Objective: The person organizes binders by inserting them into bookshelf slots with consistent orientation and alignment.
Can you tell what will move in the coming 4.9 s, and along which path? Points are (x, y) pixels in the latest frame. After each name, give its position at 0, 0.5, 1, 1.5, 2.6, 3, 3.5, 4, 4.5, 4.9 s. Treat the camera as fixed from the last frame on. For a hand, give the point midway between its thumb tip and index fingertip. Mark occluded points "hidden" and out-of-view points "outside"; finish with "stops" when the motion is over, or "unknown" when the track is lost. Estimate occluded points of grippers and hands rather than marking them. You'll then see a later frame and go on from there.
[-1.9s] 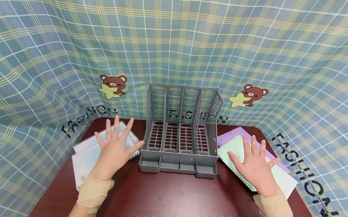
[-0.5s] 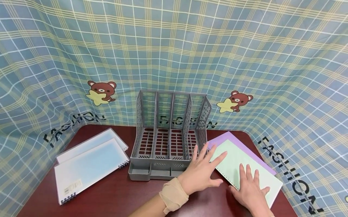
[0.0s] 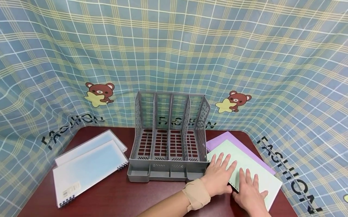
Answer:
light green binder: (243, 170) (243, 170) (244, 171) (243, 170) (245, 167) (253, 154) (254, 136) (267, 115) (256, 106) (234, 111)
left hand: (235, 176) (232, 177) (232, 178) (232, 178) (239, 171) (253, 157) (228, 127) (164, 103) (131, 108) (136, 113)
right hand: (238, 181) (238, 182) (238, 182) (238, 182) (244, 175) (257, 164) (265, 154) (260, 144) (245, 135) (230, 134)

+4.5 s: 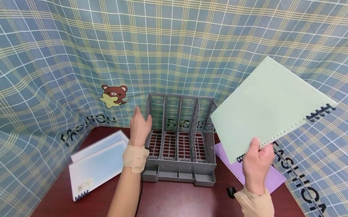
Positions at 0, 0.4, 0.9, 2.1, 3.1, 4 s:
light green binder: (265, 108) (243, 113) (225, 120) (214, 124) (213, 128) (214, 128)
left hand: (143, 109) (147, 114) (149, 121) stops
right hand: (254, 137) (239, 136) (223, 139) (214, 140) (212, 144) (211, 146)

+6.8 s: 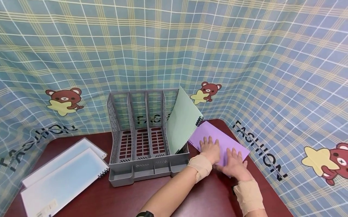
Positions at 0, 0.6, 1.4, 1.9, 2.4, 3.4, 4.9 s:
purple binder: (220, 141) (220, 141) (222, 142) (222, 142) (222, 142) (231, 140) (263, 96)
left hand: (219, 148) (215, 154) (213, 153) (213, 155) (214, 153) (228, 138) (113, 101)
right hand: (222, 157) (221, 164) (223, 166) (221, 164) (219, 157) (226, 148) (255, 130)

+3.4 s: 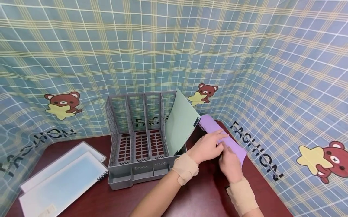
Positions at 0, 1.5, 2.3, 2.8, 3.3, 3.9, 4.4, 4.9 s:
purple binder: (225, 138) (260, 94) (246, 81) (212, 88) (197, 97) (184, 109) (180, 112) (178, 115)
left hand: (225, 138) (111, 104) (106, 114) (111, 121) stops
right hand: (224, 148) (251, 129) (223, 122) (200, 124) (191, 126) (181, 132) (179, 133) (175, 140)

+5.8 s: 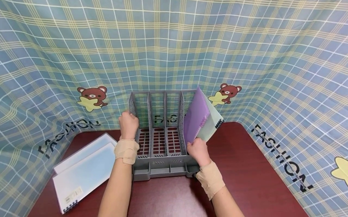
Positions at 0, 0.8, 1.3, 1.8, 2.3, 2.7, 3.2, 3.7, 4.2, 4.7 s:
blue-white gradient binder: (86, 175) (86, 175) (86, 175) (86, 175) (86, 175) (86, 175) (86, 175) (86, 175) (86, 175) (88, 167)
left hand: (133, 116) (133, 116) (134, 116) (128, 111) (105, 125) (90, 150) (84, 178) (81, 192) (79, 193) (82, 193)
right hand: (191, 146) (201, 143) (206, 144) (204, 138) (173, 133) (136, 141) (107, 169) (100, 178) stops

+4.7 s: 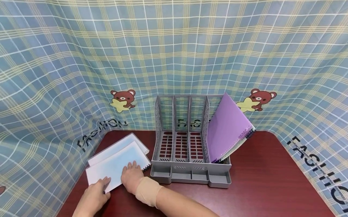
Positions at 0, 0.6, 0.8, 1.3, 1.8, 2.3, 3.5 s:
blue-white gradient binder: (117, 166) (118, 163) (118, 163) (118, 162) (115, 163) (106, 158) (183, 102)
left hand: (110, 187) (109, 184) (109, 184) (109, 184) (106, 179) (89, 165) (121, 133)
right hand: (125, 176) (124, 177) (124, 178) (124, 176) (122, 171) (124, 159) (183, 131)

